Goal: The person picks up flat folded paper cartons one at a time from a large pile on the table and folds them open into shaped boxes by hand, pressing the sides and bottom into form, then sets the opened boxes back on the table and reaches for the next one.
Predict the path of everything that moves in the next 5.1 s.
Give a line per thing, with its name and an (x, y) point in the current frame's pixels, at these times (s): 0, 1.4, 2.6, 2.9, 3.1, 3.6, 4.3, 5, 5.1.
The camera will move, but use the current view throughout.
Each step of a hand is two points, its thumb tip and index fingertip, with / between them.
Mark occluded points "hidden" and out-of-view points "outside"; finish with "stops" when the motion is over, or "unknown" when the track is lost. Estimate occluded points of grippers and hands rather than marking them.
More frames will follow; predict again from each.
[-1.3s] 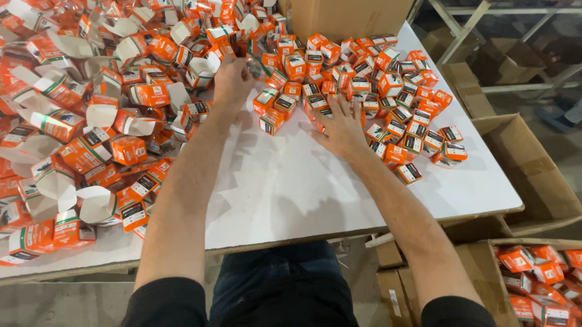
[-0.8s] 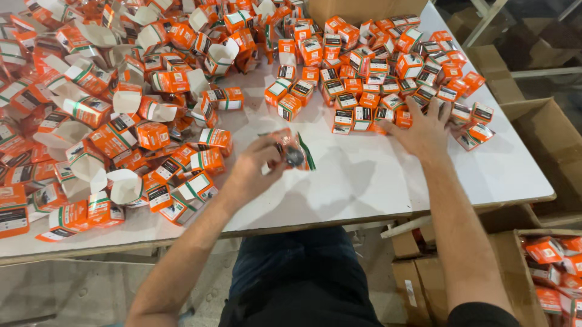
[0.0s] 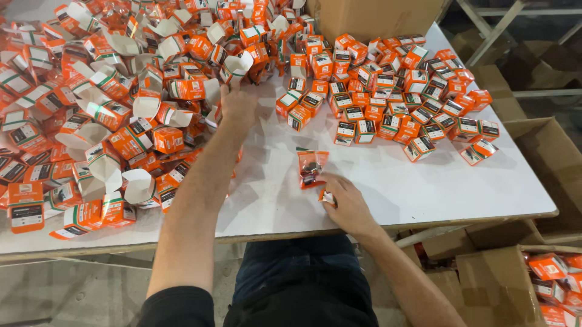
orange paper carton: hidden (305, 200) (302, 191) (302, 194) (302, 194) (305, 198) (304, 205) (364, 161) (382, 146)
orange plastic parts packet: (326, 196) (325, 197) (301, 204) (301, 203) (302, 201) hidden hidden hidden hidden
left hand: (255, 115)/(257, 99) (302, 217)/(286, 212) (302, 217)/(299, 191) (304, 216)/(296, 194) (300, 216)/(297, 200) (300, 219)/(299, 207) (301, 219)/(292, 198) (251, 205)/(243, 182) (236, 204)/(226, 178)
right hand: (326, 200)/(322, 180) (320, 209)/(323, 181) (306, 211)/(305, 199) (309, 212)/(308, 196) (307, 213)/(307, 196) (310, 209)/(311, 197) (309, 213)/(307, 204) (356, 176)/(358, 161) (360, 162)/(369, 140)

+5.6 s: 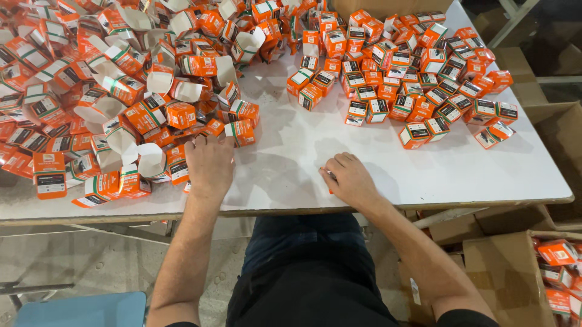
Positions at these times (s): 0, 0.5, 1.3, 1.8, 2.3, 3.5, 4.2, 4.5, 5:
orange paper carton: (211, 154) (271, 123) (313, 177) (312, 172) (310, 172) (315, 176) (313, 173) (313, 178) (312, 180)
orange plastic parts packet: (331, 180) (343, 179) (332, 181) (326, 183) (313, 175) (312, 179) hidden hidden hidden
left hand: (231, 162)/(225, 143) (265, 152)/(249, 118) (303, 184)/(304, 176) (307, 189)/(307, 165) (307, 196)/(308, 158) (311, 193)/(303, 178) (309, 192)/(313, 180) (311, 194)/(303, 185) (310, 193)/(310, 183)
right hand: (321, 172)/(328, 169) (337, 156)/(335, 153) (328, 168)/(329, 163) (327, 196)/(329, 166) (313, 186)/(316, 174) (313, 175)/(318, 164) (320, 185)/(316, 171) (322, 186)/(321, 164) (319, 190)/(313, 175)

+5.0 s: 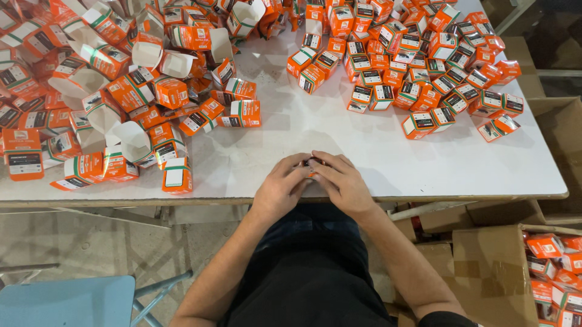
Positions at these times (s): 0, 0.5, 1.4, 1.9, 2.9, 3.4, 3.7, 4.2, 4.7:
orange paper carton: (310, 167) (361, 131) (404, 113) stops
orange paper carton: (241, 89) (241, 89) (241, 89) (241, 89) (314, 192) (318, 160) (314, 160) (308, 162) (309, 155)
orange plastic parts packet: hidden hidden hidden (304, 165) (326, 162) (336, 169) (332, 167) (340, 172) (311, 167)
left hand: (308, 180)/(308, 170) (287, 135)/(289, 116) (217, 30)/(216, 25) (278, 124)/(277, 121) (306, 216)/(314, 170) (296, 183)/(302, 172) (295, 184)/(296, 172) (313, 181)/(306, 150) (309, 181)/(305, 154)
right hand: (316, 177)/(312, 162) (357, 147)/(368, 124) (369, 152)/(372, 140) (301, 172)/(300, 148) (313, 162)/(317, 149) (325, 162)/(323, 150) (323, 161)/(324, 153) (332, 188)/(348, 158) (311, 179)/(310, 159)

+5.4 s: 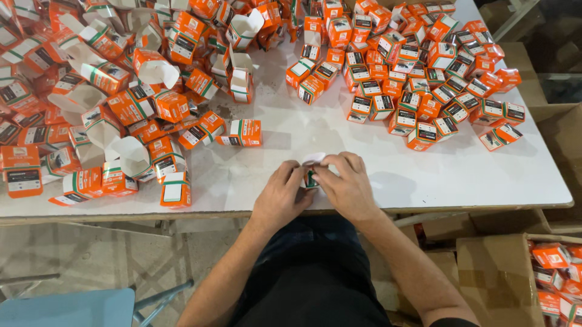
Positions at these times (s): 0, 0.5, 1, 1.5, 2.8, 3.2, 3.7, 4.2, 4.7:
orange paper carton: (311, 174) (314, 169) (312, 169) (315, 177) (385, 124) stops
orange paper carton: (243, 133) (243, 133) (243, 133) (243, 133) (243, 133) (243, 133) (243, 133) (294, 156) (316, 183)
orange plastic parts packet: hidden hidden hidden hidden hidden (176, 15) (319, 190) (343, 178) (335, 181)
left hand: (310, 193)/(304, 168) (310, 193)/(313, 178) (310, 189)/(309, 176) (313, 190)/(303, 171) (205, 57)/(202, 50) (198, 36)/(202, 29) (296, 185)/(299, 174) (281, 160)/(284, 153) (304, 200)/(301, 184)
right hand: (315, 181)/(315, 170) (318, 186)/(325, 158) (321, 182)/(318, 170) (320, 184)/(317, 170) (346, 175)/(346, 165) (346, 175)/(347, 165) (322, 185)/(315, 168) (329, 170)/(336, 177) (326, 172)/(327, 166)

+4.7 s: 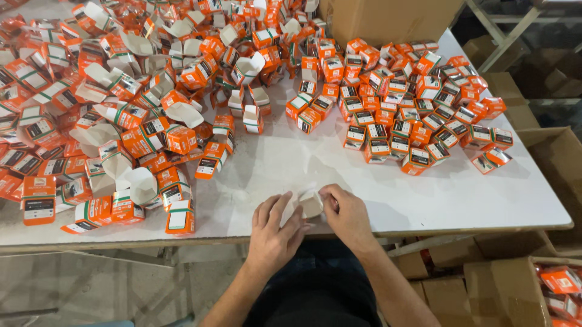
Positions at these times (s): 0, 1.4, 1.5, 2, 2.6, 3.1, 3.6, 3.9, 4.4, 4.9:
orange paper carton: (309, 205) (309, 194) (311, 193) (319, 192) (318, 198) (317, 205) (315, 203) (359, 170) (367, 166) (367, 166)
orange paper carton: (212, 160) (212, 160) (212, 160) (212, 160) (212, 160) (212, 160) (212, 160) (212, 160) (212, 160) (219, 178)
orange plastic parts packet: (333, 205) (312, 202) (312, 201) (319, 194) hidden hidden hidden hidden hidden hidden
orange plastic parts packet: hidden hidden hidden hidden hidden hidden hidden hidden (282, 176) (310, 221)
left hand: (302, 225)/(298, 209) (311, 217)/(308, 195) (310, 215)/(305, 194) (314, 213)/(315, 196) (312, 215)/(310, 204) (309, 215)/(305, 197) (309, 218)/(312, 210) (240, 182)/(247, 167) (266, 183)/(264, 179) (216, 201)/(229, 178)
right hand: (323, 197)/(324, 191) (315, 202)/(315, 191) (315, 210)/(316, 194) (331, 202)/(335, 185) (321, 208)/(321, 188) (318, 220)/(318, 203) (322, 221)/(317, 203) (352, 192)/(356, 173) (303, 232)/(309, 207) (311, 225)/(304, 216)

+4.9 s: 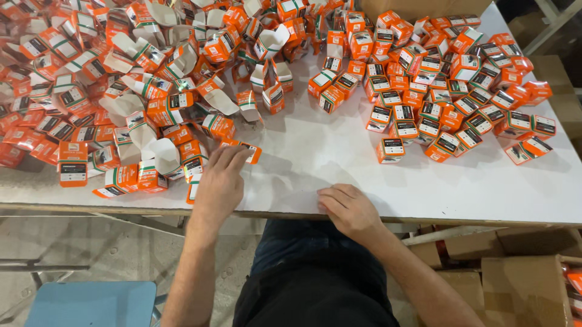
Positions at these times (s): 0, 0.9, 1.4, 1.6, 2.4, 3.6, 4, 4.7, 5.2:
orange paper carton: (240, 152) (320, 183) (319, 179) (329, 179) (325, 175) (329, 175) (325, 172) (328, 185) (370, 143)
orange plastic parts packet: (327, 202) (347, 192) (352, 187) (349, 186) (326, 179) (329, 178) hidden hidden hidden
left hand: (235, 176)/(248, 153) (304, 200)/(313, 186) (320, 200)/(308, 184) (325, 195)/(321, 171) (326, 196)/(322, 169) (324, 195)/(323, 181) (320, 192)/(319, 179) (326, 197)/(317, 176) (267, 139)/(276, 127)
right hand: (328, 206)/(321, 196) (337, 186)/(334, 172) (340, 177)/(338, 169) (335, 188)/(343, 168) (327, 185)/(334, 164) (340, 189)/(340, 168) (333, 192)/(327, 177) (332, 193)/(331, 182) (371, 165)/(374, 146)

